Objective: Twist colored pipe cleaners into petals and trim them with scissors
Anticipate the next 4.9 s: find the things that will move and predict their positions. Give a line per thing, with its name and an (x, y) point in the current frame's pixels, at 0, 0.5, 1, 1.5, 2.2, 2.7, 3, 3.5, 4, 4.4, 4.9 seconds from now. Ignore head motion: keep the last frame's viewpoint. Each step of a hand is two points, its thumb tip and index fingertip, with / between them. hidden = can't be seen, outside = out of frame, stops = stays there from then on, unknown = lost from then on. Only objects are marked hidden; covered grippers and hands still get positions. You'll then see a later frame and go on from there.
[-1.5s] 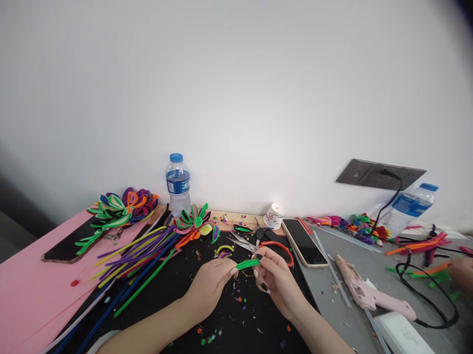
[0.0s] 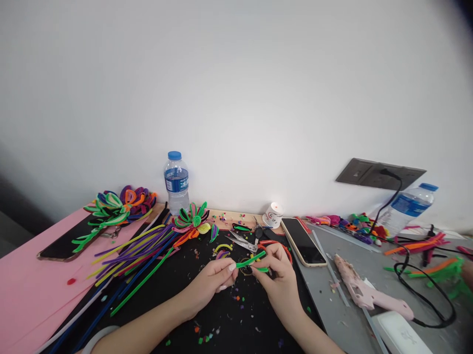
green and red pipe cleaner petal: (249, 263) (247, 263) (244, 275) (240, 308) (240, 291) (242, 287) (245, 283) (249, 283) (246, 277) (247, 282) (248, 285)
left hand: (236, 261)/(234, 282) (232, 262)/(230, 282) (236, 267)/(232, 287) (244, 292)/(230, 311) (241, 281)/(231, 300) (241, 277)/(236, 295) (241, 277)/(239, 295) (241, 283)/(231, 303) (240, 274)/(236, 292) (241, 281)/(236, 300) (243, 284)/(239, 304)
right hand: (253, 267)/(254, 271) (254, 268)/(251, 273) (249, 280)/(246, 284) (237, 301)/(243, 306) (239, 283)/(250, 299) (240, 278)/(244, 295) (242, 272)/(243, 292) (244, 278)/(254, 290) (243, 283)/(239, 270) (244, 280)/(245, 292) (241, 279)/(249, 297)

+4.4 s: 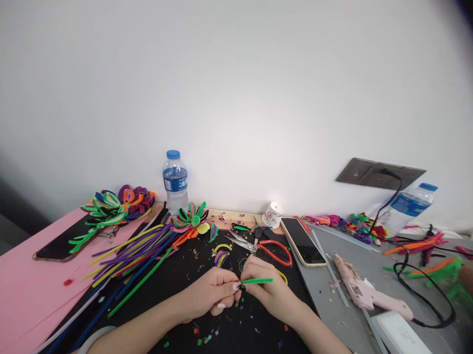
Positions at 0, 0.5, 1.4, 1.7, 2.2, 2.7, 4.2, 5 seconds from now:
green and red pipe cleaner petal: (246, 282) (247, 286) (238, 265) (238, 268) (235, 263) (231, 268) (232, 287) (229, 269)
left hand: (241, 281)/(235, 300) (242, 285)/(239, 304) (239, 270)/(242, 281) (240, 273)/(242, 288) (238, 270)/(244, 275) (234, 263)/(236, 265) (238, 277)/(235, 273) (231, 258)/(231, 272)
right hand: (243, 280)/(244, 293) (240, 280)/(248, 297) (243, 275)/(248, 273) (239, 285)/(238, 281) (240, 282)/(242, 280) (238, 279)/(242, 280) (252, 259)/(257, 277) (237, 308)/(244, 285)

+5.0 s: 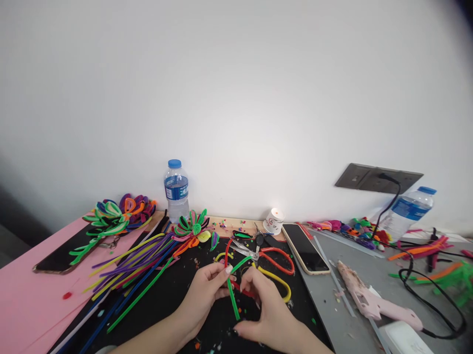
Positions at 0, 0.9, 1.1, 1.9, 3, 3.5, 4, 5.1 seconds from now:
green and red pipe cleaner petal: (231, 278) (238, 282) (238, 282) (235, 276) (246, 283) (246, 282) (247, 277) (245, 274)
left hand: (232, 267)/(232, 281) (241, 275)/(233, 288) (240, 276)/(234, 289) (235, 269)/(231, 286) (242, 295)/(239, 315) (240, 290)/(239, 311) (242, 287)/(242, 298) (238, 273)/(238, 288)
right hand: (239, 320)/(246, 295) (256, 269)/(262, 280) (258, 270)/(263, 280) (243, 286)/(246, 303) (244, 279)/(248, 291) (246, 275)/(244, 286) (250, 270)/(247, 281) (251, 272)/(251, 277)

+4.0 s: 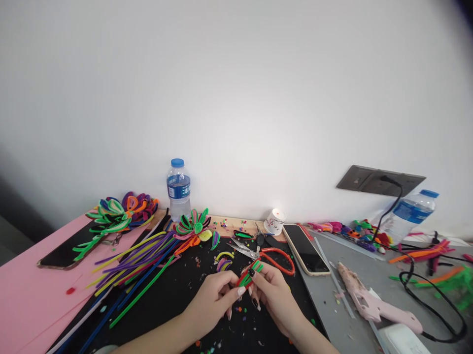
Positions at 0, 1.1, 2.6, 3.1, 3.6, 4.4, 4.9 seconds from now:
green and red pipe cleaner petal: (248, 276) (246, 273) (245, 275) (246, 279) (246, 290) (247, 293) (247, 303)
left hand: (243, 287)/(243, 297) (239, 272)/(239, 287) (243, 287)/(239, 300) (244, 286)/(247, 312) (244, 297)/(240, 322) (249, 307)/(250, 315) (251, 321)/(256, 327)
right hand: (251, 270)/(248, 280) (252, 271)/(252, 276) (249, 272)/(249, 280) (247, 279)/(247, 285) (244, 281)/(248, 287) (251, 276)/(256, 284) (244, 289)/(252, 292)

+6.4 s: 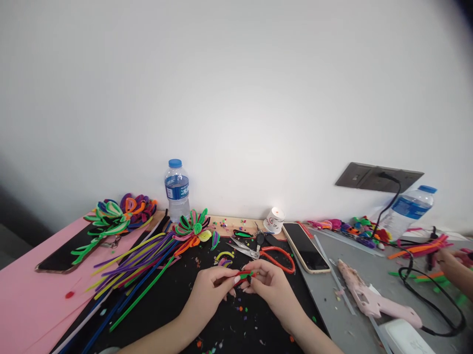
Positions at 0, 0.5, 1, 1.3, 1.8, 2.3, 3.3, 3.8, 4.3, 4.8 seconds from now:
green and red pipe cleaner petal: (244, 276) (244, 276) (244, 277) (244, 277) (243, 278) (242, 279) (239, 281) (242, 284) (241, 291) (243, 286)
left hand: (238, 277)/(242, 276) (237, 277)/(240, 282) (240, 280)/(239, 291) (238, 279)/(239, 290) (238, 277)/(238, 286) (239, 279)/(238, 290) (234, 268)/(246, 282) (242, 286)/(238, 308) (243, 292)/(240, 315) (242, 286)/(237, 311)
right hand: (247, 280)/(246, 272) (247, 280)/(245, 271) (246, 280)/(247, 272) (246, 280)/(246, 275) (246, 280)/(243, 275) (246, 280)/(246, 273) (249, 272)/(250, 275) (245, 282)/(247, 283) (245, 288)/(248, 298) (254, 274)/(252, 275)

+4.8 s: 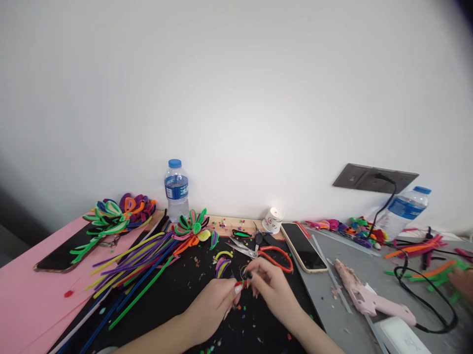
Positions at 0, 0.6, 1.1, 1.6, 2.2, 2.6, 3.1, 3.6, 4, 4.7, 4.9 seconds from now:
green and red pipe cleaner petal: (241, 285) (229, 267) (224, 259) (219, 255) (221, 253) (220, 253) (220, 253) (220, 266) (220, 254) stops
scissors with red and yellow handles: (260, 256) (259, 258) (258, 264) (253, 275) (249, 278) (247, 279) (249, 277) (257, 289) (257, 265) (250, 279) (250, 279)
left hand: (240, 284)/(235, 309) (230, 266)/(229, 284) (222, 263)/(222, 279) (215, 259)/(220, 266) (214, 258)/(220, 263) (216, 257)/(220, 265) (223, 250)/(220, 267) (219, 275)/(203, 285) (223, 252)/(218, 267) (216, 257)/(217, 268) (215, 257)/(218, 268)
right hand: (252, 273)/(251, 275) (272, 275)/(267, 259) (258, 278)/(264, 273) (252, 288)/(262, 287) (248, 292)/(259, 296) (247, 291)/(257, 301) (251, 289)/(261, 297) (261, 302)/(270, 298) (260, 283)/(259, 267) (250, 294)/(260, 297) (250, 294)/(260, 296)

